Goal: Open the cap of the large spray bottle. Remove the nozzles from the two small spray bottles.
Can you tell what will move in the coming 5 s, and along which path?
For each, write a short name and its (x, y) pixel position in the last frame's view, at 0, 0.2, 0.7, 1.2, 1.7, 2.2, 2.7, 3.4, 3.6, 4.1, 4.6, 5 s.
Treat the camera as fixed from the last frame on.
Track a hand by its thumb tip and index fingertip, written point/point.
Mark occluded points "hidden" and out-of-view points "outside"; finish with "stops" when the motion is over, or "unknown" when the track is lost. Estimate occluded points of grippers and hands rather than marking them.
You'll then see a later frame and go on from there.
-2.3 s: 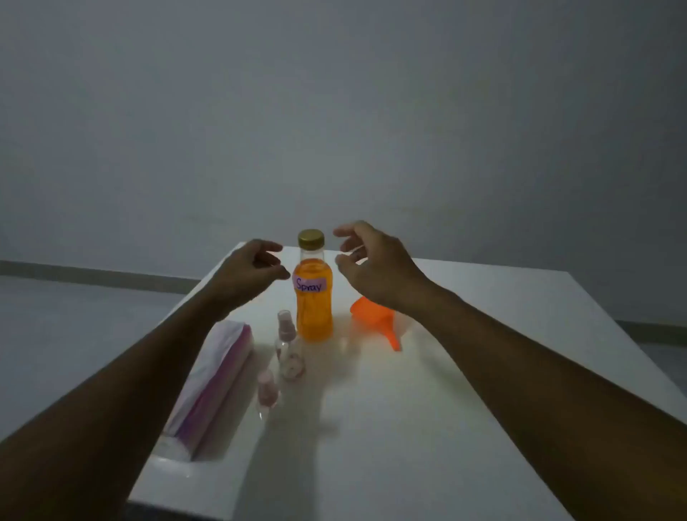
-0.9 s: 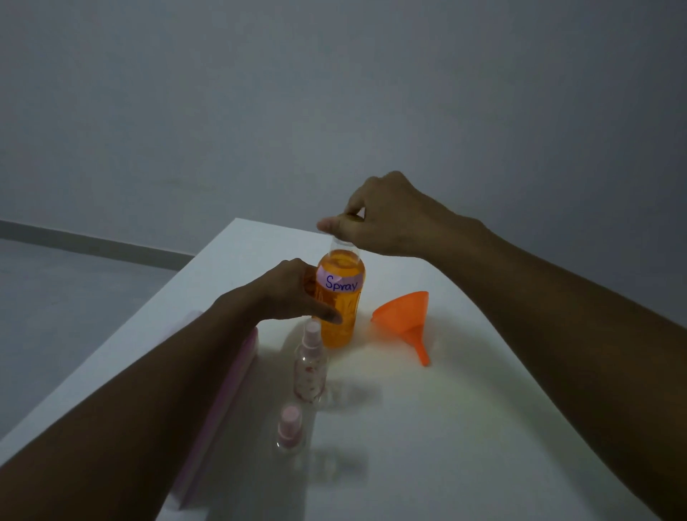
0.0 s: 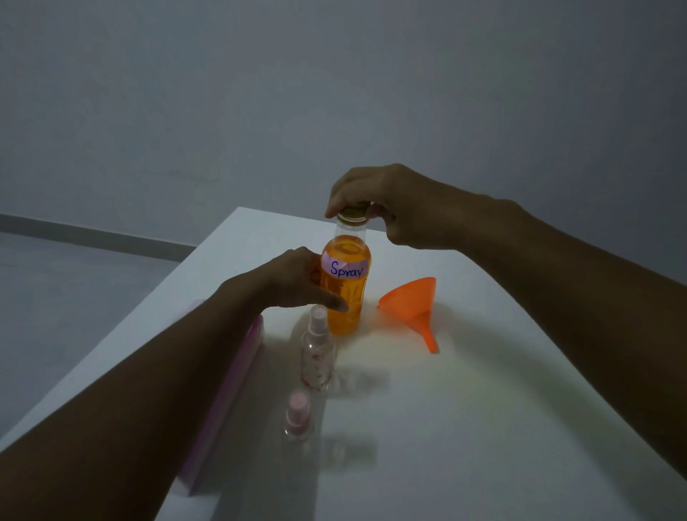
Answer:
gold bottle cap: (353, 213) (354, 210) (382, 222) (379, 346) (386, 351) stops
small clear bottle with red pattern: (317, 362) (317, 362) (317, 362) (317, 362) (317, 362) (403, 310) (551, 443) (530, 418) (529, 419) (539, 430) (560, 448) (606, 451)
pale pink spray nozzle with long tube: (319, 320) (319, 320) (319, 320) (319, 320) (319, 320) (447, 276) (638, 444) (589, 426) (604, 429) (600, 437) (651, 460) outside
left hand: (347, 301)/(344, 279) (348, 302)/(344, 279) (347, 306)/(338, 289) (348, 309)/(346, 276) (302, 367)/(317, 324) (425, 358)/(402, 313) (604, 482)/(560, 420) (561, 434)/(542, 412) (566, 438)/(542, 413) (576, 447)/(543, 414) (599, 481)/(557, 437) (638, 487)/(607, 439)
right hand: (384, 225)/(334, 212) (382, 221)/(333, 206) (381, 240)/(377, 212) (368, 360)/(380, 356) (398, 387)/(394, 364) (506, 417)/(501, 402) (612, 433)/(598, 438) (601, 413)/(580, 418) (595, 436)/(578, 396) (609, 431)/(574, 397) (650, 460)/(633, 424) outside

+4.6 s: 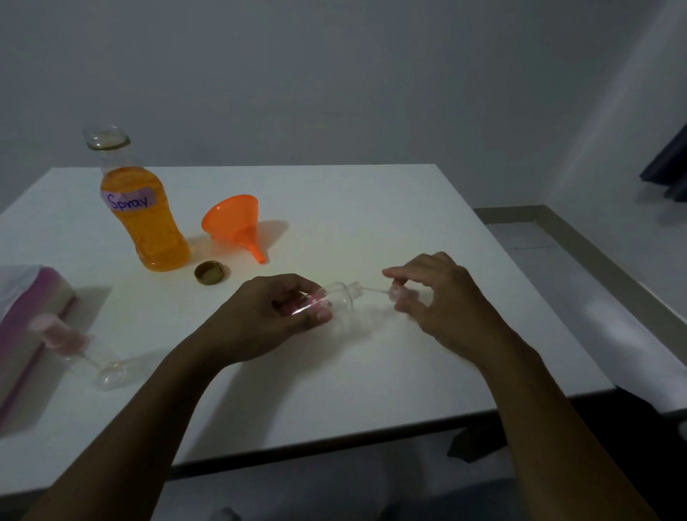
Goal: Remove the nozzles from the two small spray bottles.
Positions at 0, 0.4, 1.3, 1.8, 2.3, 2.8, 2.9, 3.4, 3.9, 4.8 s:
small clear bottle with red pattern: (319, 302) (359, 295) (443, 285) stops
small plain clear bottle: (101, 366) (101, 366) (101, 366) (101, 366) (101, 366) (257, 314) (266, 307) (272, 307) (282, 307) (260, 283)
pale pink spray nozzle with long tube: (400, 293) (459, 274) (470, 266) stops
pink spray nozzle with short tube: (58, 335) (58, 335) (58, 335) (58, 335) (58, 335) (294, 307) (307, 299) (313, 291) (320, 299) (358, 252)
left hand: (328, 313)/(324, 296) (370, 311)/(361, 286) (446, 331)/(422, 278) (208, 362)/(179, 334) (123, 349)/(95, 337) (275, 331)/(271, 291) (288, 323)/(285, 284) (287, 308)/(292, 292) (301, 308)/(300, 285) (260, 285)/(269, 285)
right hand: (399, 293)/(388, 271) (458, 275)/(460, 259) (474, 298)/(491, 261) (363, 365)/(347, 353) (284, 356)/(280, 316) (288, 308)/(297, 286) (296, 297)/(300, 293) (308, 306)/(299, 266) (311, 282)/(313, 289) (359, 257)/(357, 239)

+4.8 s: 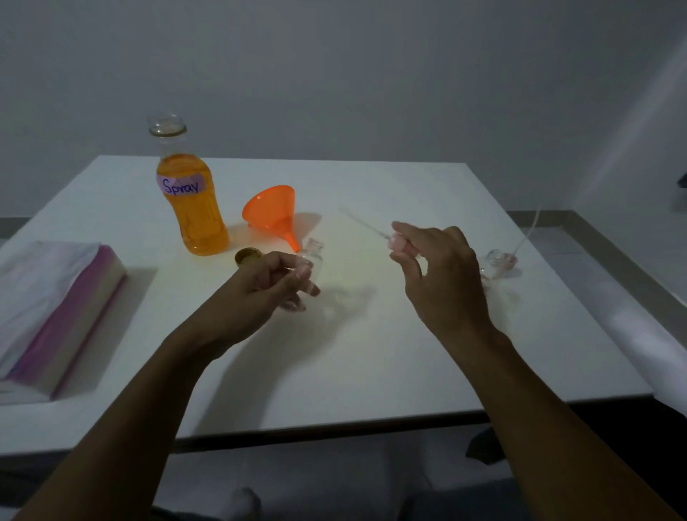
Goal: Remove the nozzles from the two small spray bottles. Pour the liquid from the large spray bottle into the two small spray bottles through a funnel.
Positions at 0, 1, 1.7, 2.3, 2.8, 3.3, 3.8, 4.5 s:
large bottle labeled Spray: (190, 196) (190, 196) (190, 196) (181, 194) (197, 228) (237, 230) (249, 228) (275, 203)
orange funnel: (273, 213) (273, 213) (273, 213) (268, 184) (332, 183) (385, 207) (375, 223) (370, 231)
small plain clear bottle: (306, 269) (362, 300) stops
pink spray nozzle with short tube: (400, 244) (391, 271) stops
left hand: (308, 269)/(313, 272) (337, 321)/(328, 273) (199, 204)/(146, 187) (202, 203)/(173, 182) (221, 245)/(199, 210) (262, 245)/(236, 218) (270, 252)/(240, 204) (258, 242)/(260, 163)
right hand: (399, 249)/(398, 232) (394, 307)/(410, 271) (262, 238)/(263, 214) (226, 188)/(288, 168) (319, 210)/(370, 151) (379, 234)/(414, 175) (367, 255)/(400, 191) (363, 265)/(395, 197)

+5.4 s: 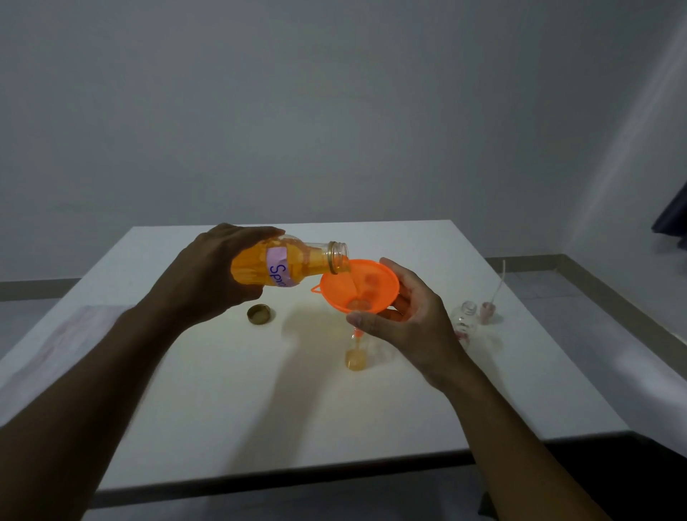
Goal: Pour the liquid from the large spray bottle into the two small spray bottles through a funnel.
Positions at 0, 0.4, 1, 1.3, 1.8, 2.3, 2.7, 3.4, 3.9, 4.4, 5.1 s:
large bottle labeled Spray: (281, 263) (283, 264) (284, 264) (284, 264) (285, 263) (287, 264) (287, 258) (351, 243) (394, 245) (404, 246) (406, 248)
orange funnel: (360, 289) (360, 288) (359, 288) (359, 288) (360, 285) (360, 276) (364, 275) (492, 248) (503, 257) (480, 271) (481, 273)
left hand: (258, 292)/(274, 231) (257, 292)/(274, 230) (258, 292)/(275, 230) (257, 291)/(274, 230) (263, 292)/(277, 230) (289, 298)/(280, 240) (291, 291)/(278, 235) (356, 275)/(343, 218) (392, 279)/(383, 223) (385, 279)/(394, 220) (377, 273)/(399, 218)
right hand: (352, 317)/(379, 260) (354, 317)/(380, 259) (355, 315)/(380, 259) (354, 314)/(381, 260) (355, 310)/(383, 255) (359, 298)/(384, 245) (356, 293)/(387, 243) (493, 270)/(522, 226) (509, 272)/(528, 235) (480, 290)/(503, 245) (480, 291)/(498, 251)

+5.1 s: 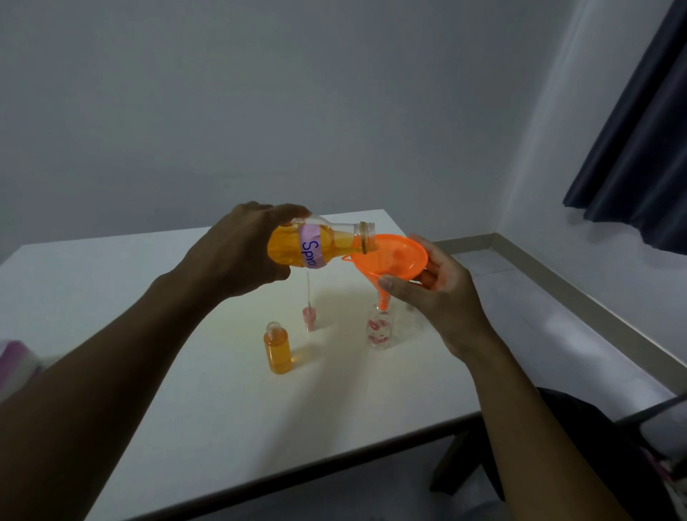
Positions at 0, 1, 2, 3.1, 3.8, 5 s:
large bottle labeled Spray: (315, 243) (315, 241) (315, 238) (314, 240) (314, 240) (283, 243)
orange funnel: (390, 261) (390, 261) (388, 259) (386, 258) (387, 256) (392, 245)
left hand: (286, 272)/(304, 212) (282, 268)/(304, 206) (284, 265)/(303, 201) (283, 269)/(302, 205) (291, 274)/(303, 209) (280, 282)/(266, 218)
right hand: (386, 280)/(408, 237) (387, 279)/(408, 235) (386, 277)/(408, 235) (387, 276)/(410, 234) (386, 271)/(410, 229) (394, 265)/(421, 221)

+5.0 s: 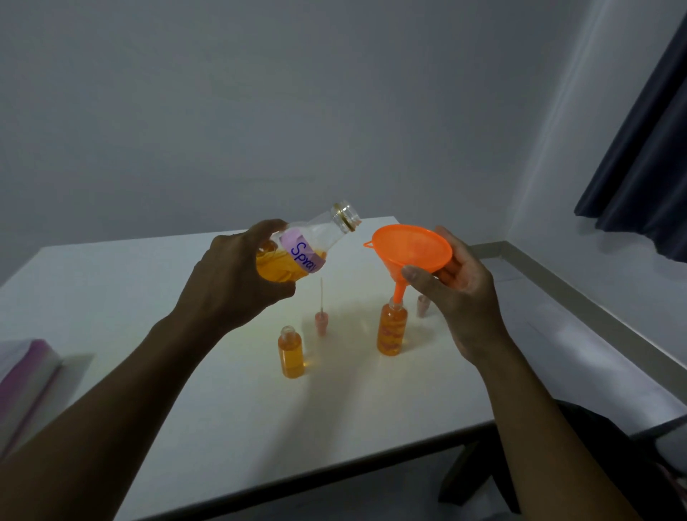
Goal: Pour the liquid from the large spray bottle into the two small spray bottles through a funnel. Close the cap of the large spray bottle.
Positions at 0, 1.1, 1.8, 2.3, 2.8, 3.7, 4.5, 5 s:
large bottle labeled Spray: (299, 249) (114, 294) (119, 301) (124, 300) (137, 295) (141, 295) (140, 294) (135, 293)
gold bottle cap: hidden (167, 328) (164, 331) (154, 263) (86, 233) (86, 238) (87, 233) (94, 239)
orange funnel: (409, 254) (193, 284) (163, 292) stops
left hand: (296, 287)/(283, 224) (140, 298)/(94, 272) (134, 321)/(98, 292) (146, 326)/(112, 301) (151, 325)/(137, 303) (153, 325)/(141, 306) (152, 323)/(139, 306) (152, 334)/(137, 308)
right hand: (409, 272)/(435, 229) (172, 284)/(221, 257) (184, 330)/(186, 313) (152, 265)/(165, 260) (107, 245)/(87, 216) (87, 244)/(114, 237) (72, 242)/(124, 227) (81, 219)/(167, 242)

